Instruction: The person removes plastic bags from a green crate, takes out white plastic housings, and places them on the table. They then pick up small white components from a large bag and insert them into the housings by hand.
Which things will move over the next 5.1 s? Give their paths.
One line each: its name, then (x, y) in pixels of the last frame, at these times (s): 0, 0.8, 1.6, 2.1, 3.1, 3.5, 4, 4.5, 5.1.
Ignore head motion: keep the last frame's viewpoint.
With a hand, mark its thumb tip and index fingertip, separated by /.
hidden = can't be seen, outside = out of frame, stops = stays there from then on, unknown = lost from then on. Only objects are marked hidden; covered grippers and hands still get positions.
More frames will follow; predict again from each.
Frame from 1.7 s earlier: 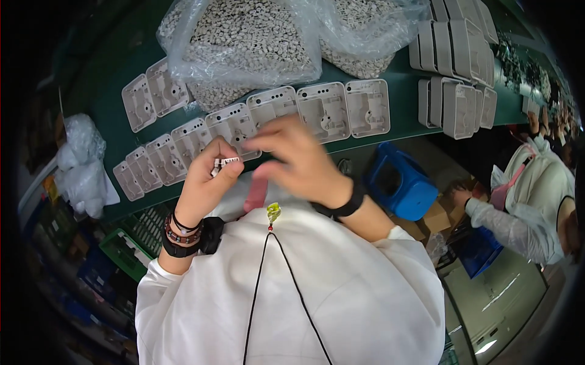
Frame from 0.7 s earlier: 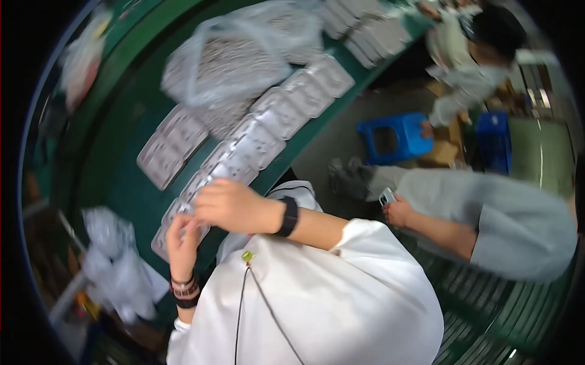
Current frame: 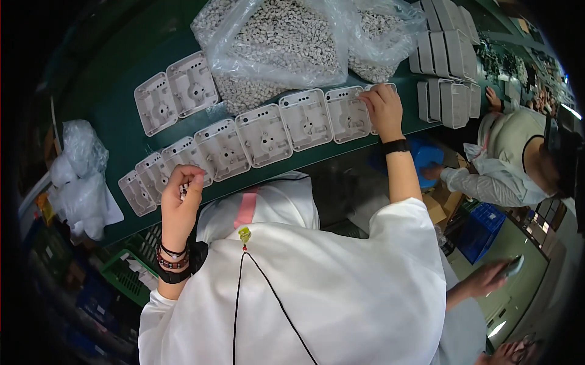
handful of small white components: (184, 190) (182, 192) (191, 210) (183, 202) (172, 205) (168, 213) (180, 212) (192, 212) (197, 215)
left hand: (200, 177)/(201, 174) (197, 176)/(198, 174) (208, 206)/(205, 180) (197, 194)/(199, 180) (184, 195)/(188, 185) (180, 202)/(184, 193) (176, 201)/(187, 192) (168, 179)/(193, 181) (187, 188)/(209, 198)
right hand: (364, 99)/(365, 96) (350, 96)/(347, 92) (354, 98)/(352, 88) (352, 92)/(349, 88) (354, 90)/(352, 86) (352, 91)/(348, 84) (350, 92)/(344, 83) (188, 205)/(185, 197) (209, 191)/(200, 184)

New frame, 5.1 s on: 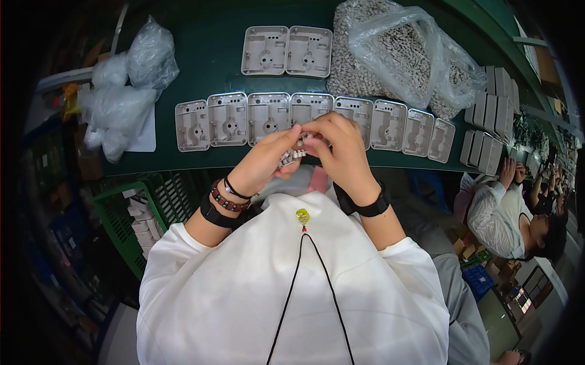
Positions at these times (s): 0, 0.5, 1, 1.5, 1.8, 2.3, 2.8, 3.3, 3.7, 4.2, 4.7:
handful of small white components: (291, 157) (306, 158) (329, 171) (328, 150) (308, 146) (313, 146) (309, 147) (306, 147) (304, 150) (293, 151) (283, 152)
small white button component: (301, 142) (322, 136) (346, 158) hidden hidden hidden hidden hidden hidden hidden hidden
left hand: (298, 125)/(310, 147) (320, 136)/(331, 139) (343, 158)/(354, 158) (340, 137)/(350, 135) (312, 127)/(322, 123) (315, 128)/(326, 124) unknown
right hand: (312, 140)/(310, 129) (327, 139)/(333, 132) (355, 158)/(352, 154) (402, 118)/(404, 114) (392, 114)/(391, 110) (392, 113)/(390, 110) (390, 112)/(388, 106) (377, 137)/(376, 126) (325, 148)/(323, 140) (331, 155)/(326, 148) (336, 141)/(335, 138)

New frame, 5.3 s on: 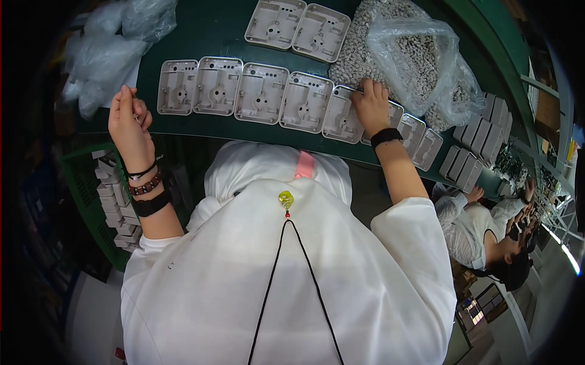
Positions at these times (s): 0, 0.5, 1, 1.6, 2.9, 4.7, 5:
handful of small white components: (136, 118) (222, 112) (277, 137) hidden (214, 121) hidden hidden
small white button component: hidden hidden (299, 112) (287, 141) hidden hidden hidden
left hand: (124, 87)/(135, 87) (210, 81)/(237, 92) (286, 90)/(300, 121) (286, 151)/(279, 145) (216, 95)/(229, 93) (243, 120)/(241, 116) (237, 126)/(235, 122)
right hand: (356, 100)/(357, 96) (351, 109)/(349, 99) (299, 122)/(303, 110) (300, 147)/(300, 139) (322, 97)/(315, 90) (250, 127)/(257, 122) (254, 128)/(257, 122)

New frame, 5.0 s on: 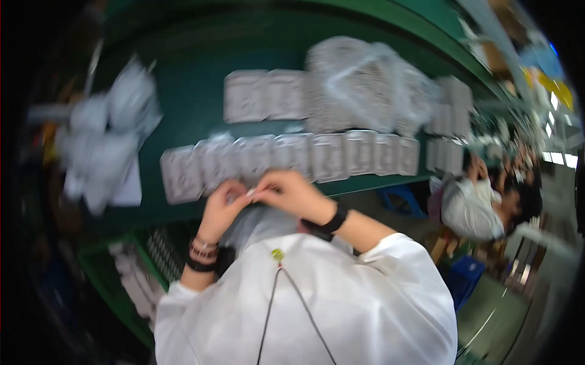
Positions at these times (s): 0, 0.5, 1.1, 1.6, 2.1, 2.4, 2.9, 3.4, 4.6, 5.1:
small white button component: hidden hidden hidden hidden (218, 171) (212, 177) (214, 197) hidden hidden hidden
left hand: (246, 196)/(242, 193) (201, 193)/(200, 183) (199, 182)/(206, 174) (212, 197)/(206, 163) (211, 183)/(216, 174) (209, 185)/(210, 180) (221, 199)/(218, 197) (216, 187)/(213, 181) (183, 183)/(184, 182) (196, 186)/(202, 182)
right hand: (261, 193)/(262, 187) (271, 146)/(269, 143) (274, 147)/(266, 141) (220, 202)/(213, 192) (219, 176)/(219, 173) (215, 178)/(217, 176) (221, 194)/(216, 189) (223, 171)/(220, 167) (237, 152)/(227, 149) (203, 177)/(197, 174)

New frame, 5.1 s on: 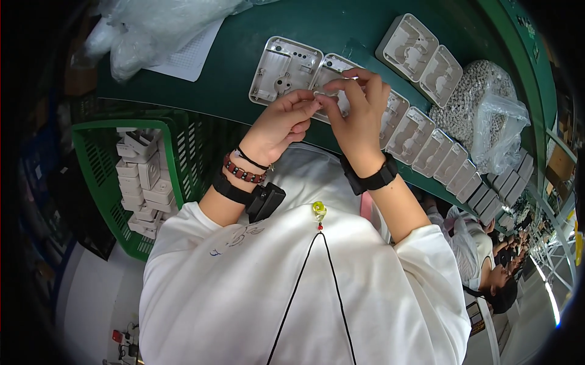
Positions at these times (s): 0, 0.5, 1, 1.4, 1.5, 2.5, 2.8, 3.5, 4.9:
small white button component: (318, 94) (292, 94) hidden hidden hidden hidden hidden hidden hidden
left hand: (315, 103)/(319, 101) (292, 102)/(291, 95) (224, 86)/(226, 80) (225, 83)/(227, 76) (228, 83)/(227, 74) (385, 91)/(410, 87) (419, 96)/(426, 108) (442, 102)/(439, 107) (399, 68)/(392, 57)
right hand: (329, 97)/(328, 90) (305, 100)/(303, 91) (310, 54)/(309, 51) (308, 55)/(306, 53) (308, 55)/(305, 51) (384, 131)/(392, 122) (410, 125)/(418, 122) (444, 121)/(447, 118) (428, 67)/(428, 64)

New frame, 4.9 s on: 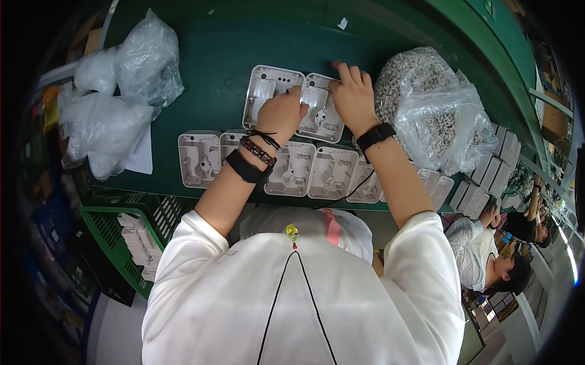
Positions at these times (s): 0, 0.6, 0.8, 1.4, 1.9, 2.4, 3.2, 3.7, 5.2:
small white button component: hidden hidden hidden (454, 122) (396, 130) (294, 145) hidden hidden hidden
left hand: (304, 108)/(295, 100) (319, 115)/(315, 98) (337, 102)/(330, 89) (333, 101)/(327, 88) (383, 135)/(386, 133) (294, 150)/(295, 146) (211, 128)/(211, 118) (226, 143)/(227, 137) (419, 205)/(418, 199)
right hand: (336, 92)/(336, 88) (429, 120)/(432, 114) (426, 117)/(429, 111) (453, 125)/(455, 121) (402, 139)/(414, 130) (304, 154)/(305, 145) (293, 81)/(293, 79) (376, 139)/(370, 127) (459, 110)/(459, 110)

